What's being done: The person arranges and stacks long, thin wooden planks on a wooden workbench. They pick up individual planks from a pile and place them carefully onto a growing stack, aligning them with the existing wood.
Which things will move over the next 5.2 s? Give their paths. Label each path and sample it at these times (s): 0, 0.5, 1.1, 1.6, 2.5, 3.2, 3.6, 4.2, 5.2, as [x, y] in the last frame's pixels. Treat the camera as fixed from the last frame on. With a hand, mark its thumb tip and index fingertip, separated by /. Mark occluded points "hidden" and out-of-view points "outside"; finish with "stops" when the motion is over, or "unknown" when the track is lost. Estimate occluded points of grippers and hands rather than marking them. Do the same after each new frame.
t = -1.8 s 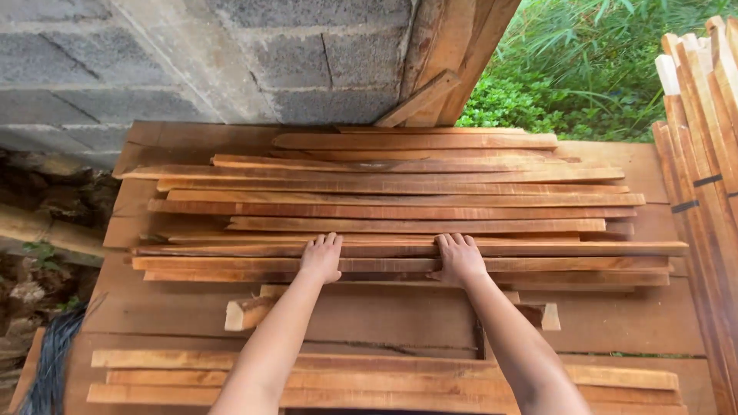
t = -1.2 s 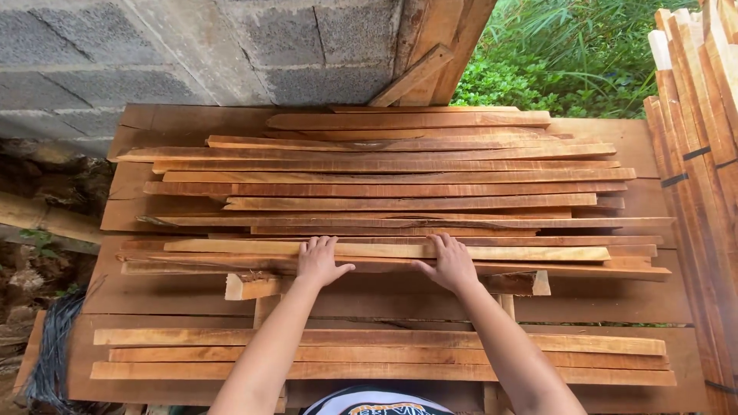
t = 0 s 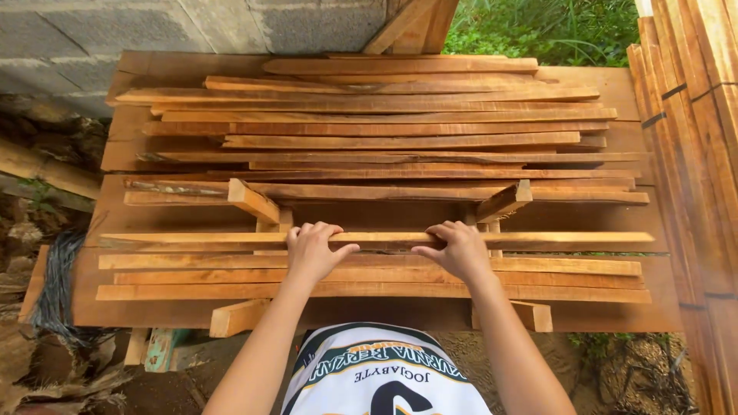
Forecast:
pale wooden plank with pointed end: [381, 239] [381, 273] [383, 293] [386, 295] [382, 292] [380, 292] [380, 291] [382, 292] [381, 296]
left hand: [353, 249]/[341, 234] [351, 284]/[343, 268] [343, 305]/[343, 287] [343, 306]/[344, 287] [342, 304]/[343, 287] [343, 301]/[343, 287] [341, 303]/[341, 287] [338, 304]/[338, 288] [355, 276]/[341, 259]
right hand: [418, 250]/[429, 233] [411, 283]/[416, 267] [417, 305]/[418, 287] [417, 306]/[417, 286] [398, 286]/[405, 262] [368, 273]/[381, 257] [392, 281]/[398, 255] [420, 303]/[421, 285] [417, 272]/[426, 259]

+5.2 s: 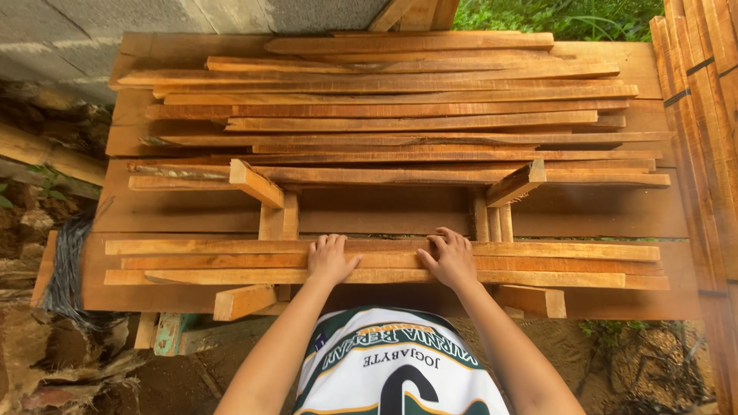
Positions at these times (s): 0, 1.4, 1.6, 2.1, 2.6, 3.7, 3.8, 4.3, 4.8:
brown wooden plank with bark-edged tip: [395, 175] [385, 173] [382, 144] [387, 190] [380, 253] [379, 260] stops
left hand: [358, 257]/[344, 240] [344, 183]/[344, 166] [344, 153]/[345, 130] [350, 202]/[346, 176] [367, 264]/[366, 251] [369, 282]/[361, 241] [368, 282]/[361, 241] [373, 285]/[361, 241] [366, 287]/[368, 253]
right hand: [421, 253]/[430, 240] [414, 186]/[413, 165] [423, 160]/[426, 135] [417, 201]/[418, 184] [394, 267]/[396, 252] [388, 268]/[392, 258] [390, 269]/[394, 261] [387, 273]/[388, 254] [392, 253]/[410, 240]

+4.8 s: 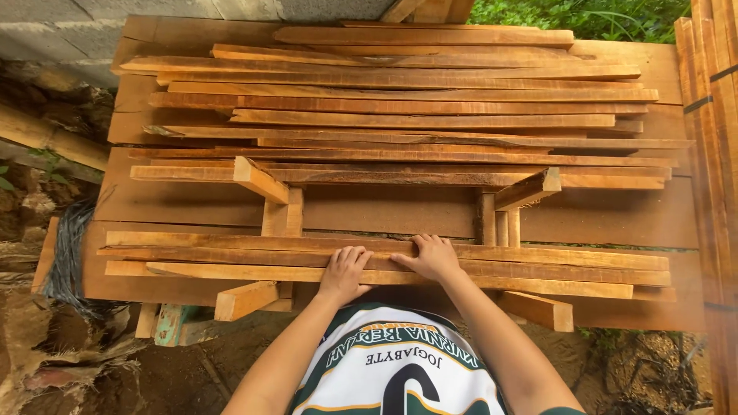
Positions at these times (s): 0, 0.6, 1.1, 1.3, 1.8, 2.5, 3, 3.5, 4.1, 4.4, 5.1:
long reddish-orange wooden plank: [399, 156] [399, 156] [399, 156] [399, 156] [389, 152] [391, 227] [397, 244] [397, 249] [381, 248] stops
left hand: [368, 287]/[370, 253] [370, 291]/[366, 256] [359, 195]/[354, 173] [365, 187]/[352, 172] [348, 161]/[343, 152] [353, 245]/[345, 222] [363, 251]/[358, 235] [370, 268]/[355, 239] [360, 269]/[347, 238] [361, 270]/[347, 241] [366, 268]/[354, 239]
right hand: [395, 256]/[413, 243] [385, 246]/[409, 248] [419, 195]/[424, 172] [416, 182]/[426, 165] [435, 161]/[442, 148] [458, 252]/[453, 222] [431, 259]/[431, 239] [423, 257]/[428, 242] [412, 259]/[419, 244] [407, 255]/[417, 244] [411, 256]/[422, 241]

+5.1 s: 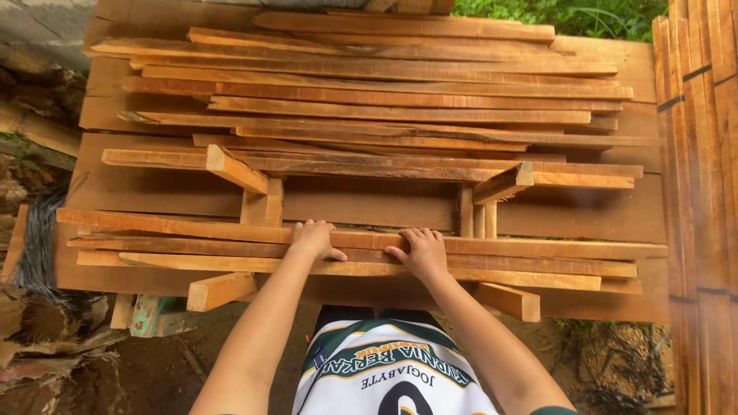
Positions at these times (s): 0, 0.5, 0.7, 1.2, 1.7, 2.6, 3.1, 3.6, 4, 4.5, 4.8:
long reddish-orange wooden plank: [363, 240] [371, 240] [367, 242] [357, 242] [361, 241] [358, 242] [358, 241] [359, 242] [359, 244] [355, 235] [358, 219]
left hand: [345, 261]/[333, 232] [345, 266]/[330, 241] [341, 264]/[332, 236] [340, 265]/[331, 235] [341, 264]/[330, 230] [337, 265]/[329, 238] [339, 263]/[331, 235] [339, 261]/[331, 236] [341, 262]/[334, 238] [340, 247]/[334, 233] [338, 228]/[337, 211]
right hand: [388, 249]/[401, 234] [391, 254]/[404, 238] [389, 254]/[403, 239] [381, 249]/[387, 235] [380, 251]/[389, 234] [372, 254]/[381, 238] [370, 254]/[374, 234] [370, 252]/[373, 235] [370, 253]/[373, 236] [372, 243]/[376, 227] [374, 228]/[378, 212]

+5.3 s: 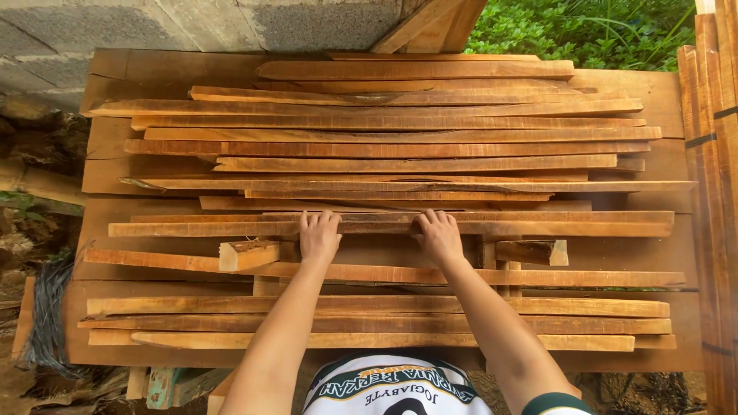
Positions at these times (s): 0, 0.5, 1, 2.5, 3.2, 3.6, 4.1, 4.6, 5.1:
long orange-brown wooden plank: [394, 218] [384, 220] [398, 322] [393, 343] [391, 337] [387, 335] [389, 334] [400, 335] [393, 343]
left hand: [339, 236]/[337, 219] [327, 214]/[319, 211] [339, 323]/[337, 308] [369, 351]/[368, 314] [367, 344]/[368, 310] [365, 340]/[366, 307] [360, 344]/[367, 307] [364, 345]/[369, 308] [371, 311]/[366, 296]
right hand: [418, 239]/[419, 220] [445, 212]/[447, 215] [436, 325]/[438, 315] [401, 333]/[412, 312] [406, 320]/[412, 312] [403, 321]/[410, 313] [386, 318]/[405, 294] [384, 322]/[404, 298] [400, 284]/[403, 280]

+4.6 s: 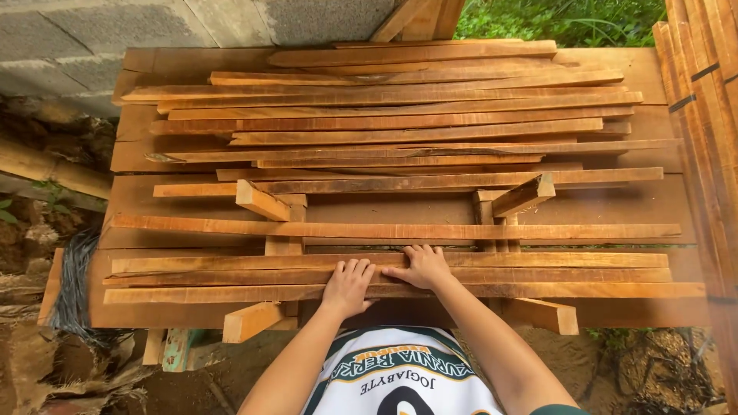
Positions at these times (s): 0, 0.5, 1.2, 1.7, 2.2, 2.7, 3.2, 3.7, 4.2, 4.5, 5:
wooden plank with dark stained middle: [406, 182] [406, 182] [406, 182] [397, 183] [379, 162] [393, 215] [406, 264] [410, 284] [408, 281] [402, 277] [404, 284]
left hand: [367, 303]/[371, 265] [372, 264]/[367, 253] [361, 201]/[358, 201] [356, 197]/[348, 179] [337, 173]/[339, 151] [370, 227]/[368, 202] [373, 273]/[373, 258] [377, 294]/[373, 277] [370, 307]/[370, 273] [379, 299]/[366, 270] [376, 241]/[365, 228]
right hand: [384, 270]/[404, 254] [399, 240]/[401, 236] [404, 196]/[411, 197] [401, 192]/[405, 172] [416, 169]/[414, 147] [425, 224]/[422, 197] [420, 275]/[419, 256] [420, 287]/[418, 274] [414, 309]/[417, 273] [403, 296]/[414, 269] [415, 236]/[422, 228]

